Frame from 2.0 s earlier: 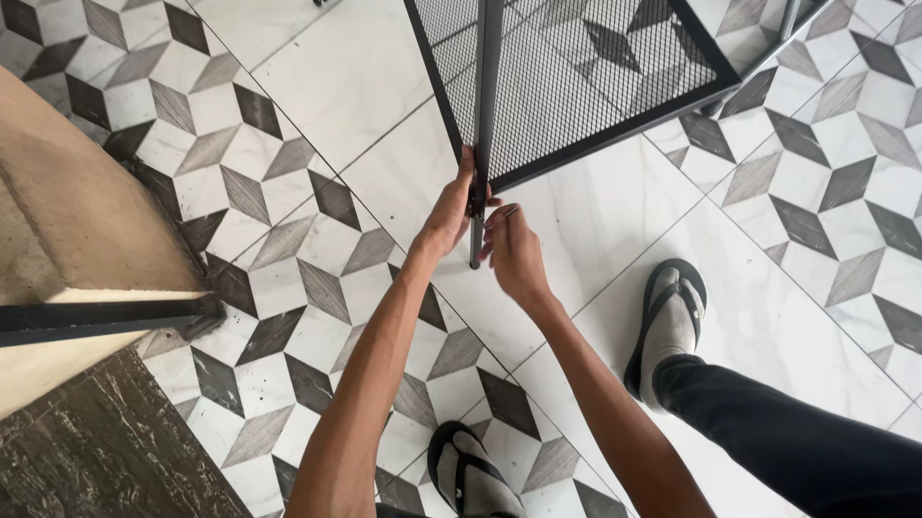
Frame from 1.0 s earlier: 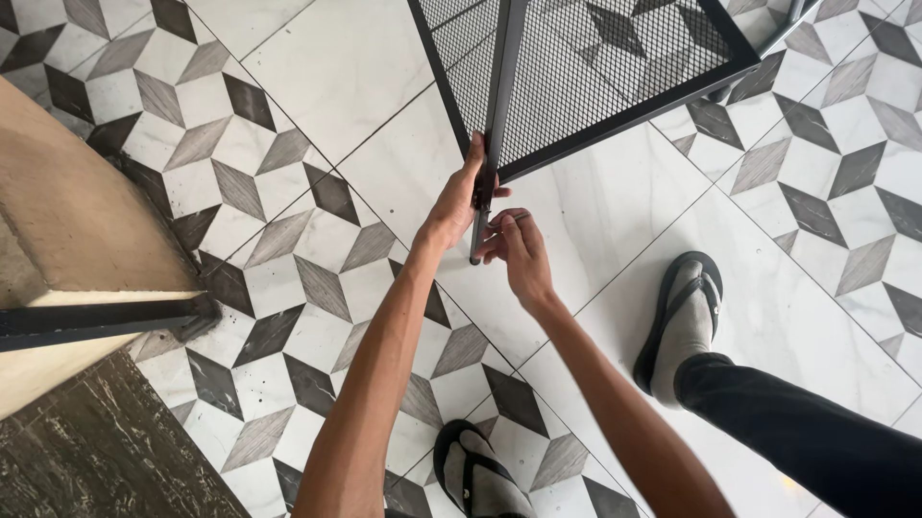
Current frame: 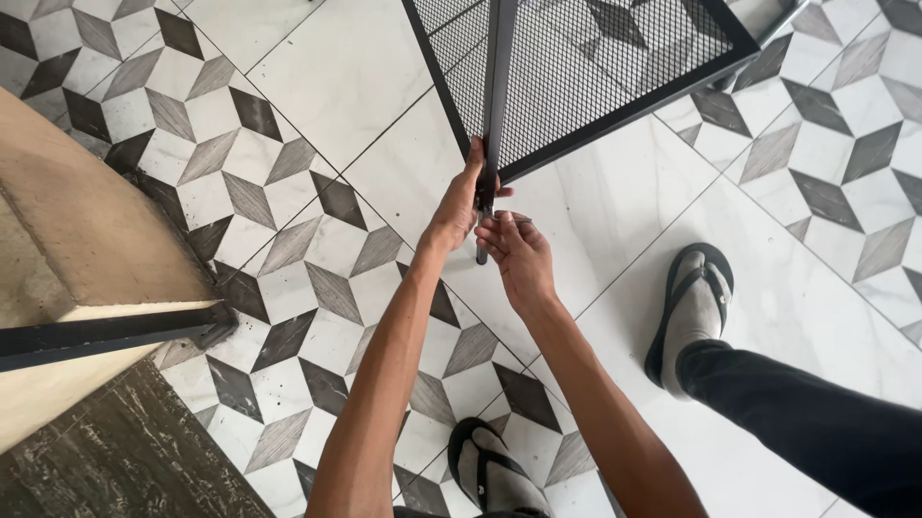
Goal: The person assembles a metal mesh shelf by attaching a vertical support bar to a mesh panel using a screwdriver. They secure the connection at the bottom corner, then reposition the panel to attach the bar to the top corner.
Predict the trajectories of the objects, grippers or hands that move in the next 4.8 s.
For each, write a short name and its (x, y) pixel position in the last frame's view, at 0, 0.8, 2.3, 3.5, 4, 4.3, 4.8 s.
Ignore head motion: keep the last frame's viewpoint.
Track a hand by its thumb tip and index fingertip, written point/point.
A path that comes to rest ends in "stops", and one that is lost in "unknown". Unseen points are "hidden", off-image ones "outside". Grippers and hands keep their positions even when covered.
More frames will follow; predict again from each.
black mesh shelf panel with attached legs: (562, 43) (564, 59) (569, 57) (569, 62) (562, 43) (526, 52) (526, 52)
black metal support bar: (496, 98) (498, 107) (494, 105) (495, 110) (474, 104) (490, 128) (461, 156)
left hand: (466, 145)/(487, 190) (471, 148)/(492, 188) (473, 148)/(491, 184) (474, 154)/(492, 190) (491, 156)/(490, 194) (505, 167)/(500, 202) (487, 177)/(490, 205)
right hand: (511, 215)/(498, 217) (514, 220)/(499, 225) (495, 242)/(494, 216) (508, 211)/(503, 225) (502, 242)/(486, 218) (498, 231)/(503, 244) (488, 226)/(505, 226)

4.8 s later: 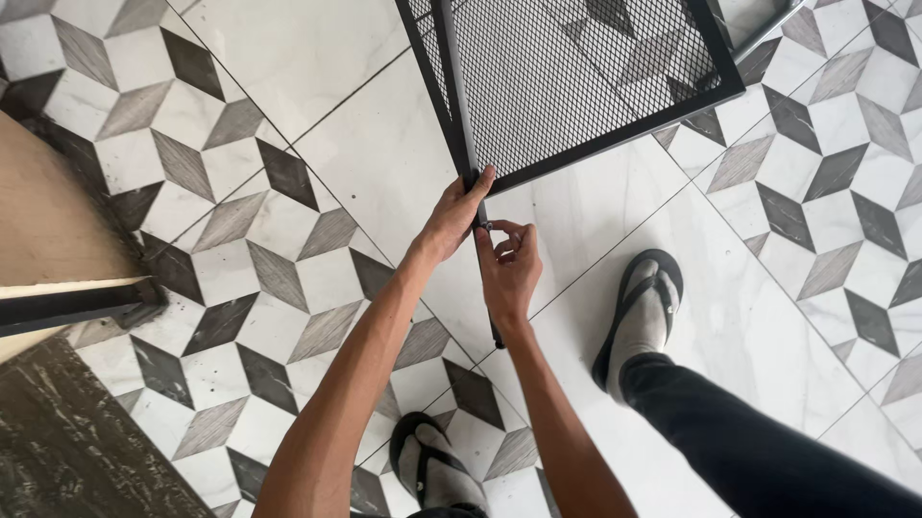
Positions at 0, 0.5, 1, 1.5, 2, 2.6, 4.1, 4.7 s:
black metal support bar: (464, 144) (455, 119) (434, 85) outside hidden outside outside hidden
small silver hex key: (490, 227) (511, 196) (568, 9) hidden hidden hidden outside (501, 188)
left hand: (487, 171)/(484, 199) (492, 155)/(493, 180) (498, 29)/(493, 64) outside unknown
right hand: (480, 230)/(496, 232) (489, 192)/(508, 201) (518, 57)/(550, 67) unknown

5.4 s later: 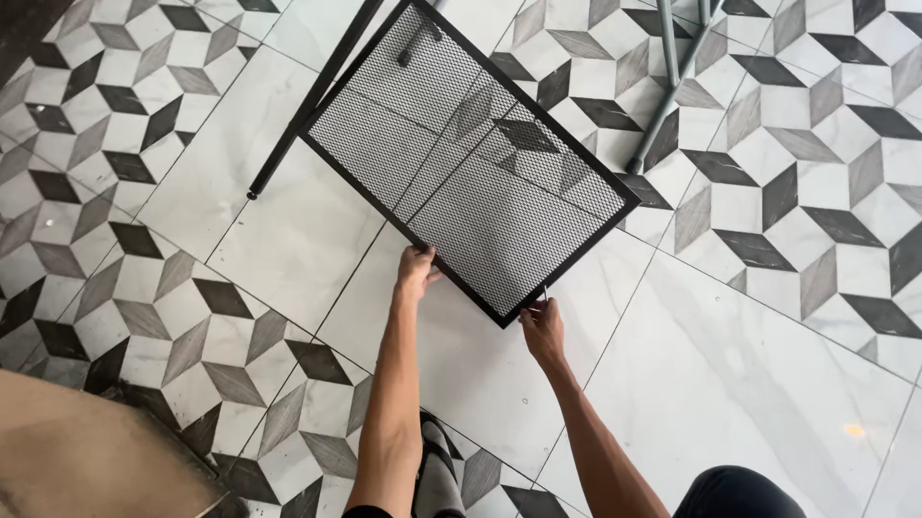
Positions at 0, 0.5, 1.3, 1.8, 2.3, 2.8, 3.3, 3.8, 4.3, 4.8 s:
black mesh shelf panel with attached legs: (468, 163) (404, 204) (420, 213) (349, 229) (319, 229) (299, 207) (262, 254) (282, 308) (237, 374) (227, 408)
small silver hex key: (545, 296) (544, 282) hidden hidden hidden (402, 238) (346, 255) (229, 289) (259, 245) (333, 294)
left hand: (437, 246)/(439, 245) (436, 291)/(435, 289) (340, 330)/(339, 331) (367, 365)/(362, 362) (388, 345)/(390, 353) (278, 310)/(262, 307) (277, 326)/(257, 325) (32, 393)/outside (79, 479)/(71, 483) outside
right hand: (525, 311)/(537, 312) (531, 300)/(545, 293) (529, 227)/(559, 206) (414, 232)/(444, 194) (430, 298)/(424, 254) (404, 278)/(403, 216) (233, 312)/(237, 282) (218, 332)/(237, 321) (263, 279)/(263, 276) (252, 267)/(244, 263)

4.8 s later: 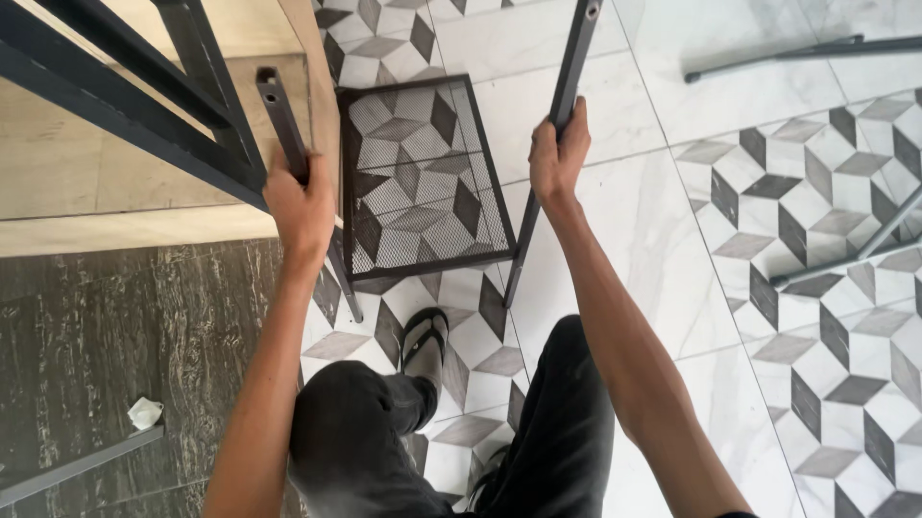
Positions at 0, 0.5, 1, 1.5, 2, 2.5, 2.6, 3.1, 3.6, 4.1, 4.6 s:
small silver hex key: (552, 195) (530, 248) (514, 289) (517, 277) (518, 277) (513, 279) (511, 279) (518, 278) stops
left hand: (316, 151)/(318, 160) (546, 175)/(531, 124) (546, 167)/(536, 154) (553, 171)/(542, 150) (553, 171)/(540, 149) (553, 172)/(541, 152) (553, 174)/(541, 154) (553, 174)/(540, 151) (553, 174)/(541, 151) (552, 172)/(539, 156) (553, 172)/(538, 158)
right hand: (548, 125)/(549, 118) (558, 128)/(550, 124) (520, 289)/(504, 301) (524, 283)/(509, 297) (523, 280)/(508, 295) (511, 283)/(511, 308) (511, 284)/(511, 312) (523, 277)/(514, 307) (531, 283)/(532, 293) (521, 287)/(528, 287) (520, 284)/(521, 302)

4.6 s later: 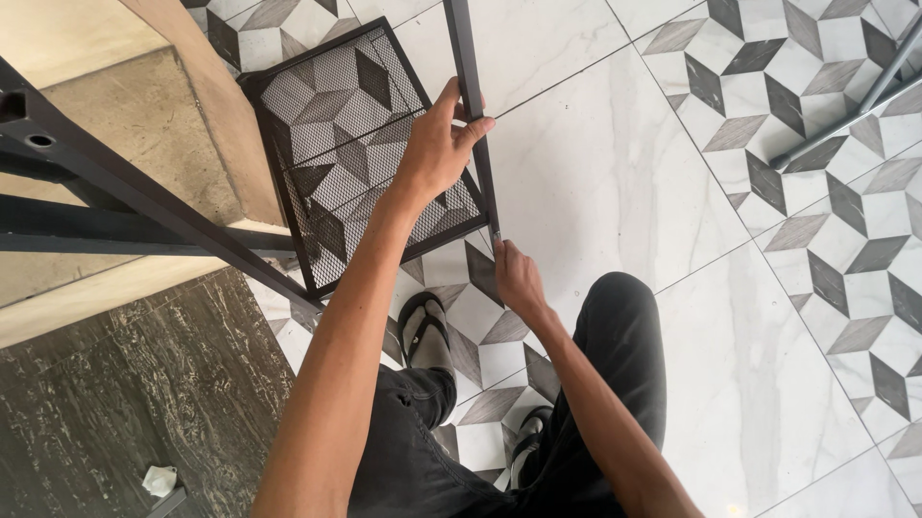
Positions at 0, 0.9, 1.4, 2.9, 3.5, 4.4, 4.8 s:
small silver hex key: (497, 237) (518, 243) (511, 245) (495, 247) (505, 242) (517, 251) (512, 249)

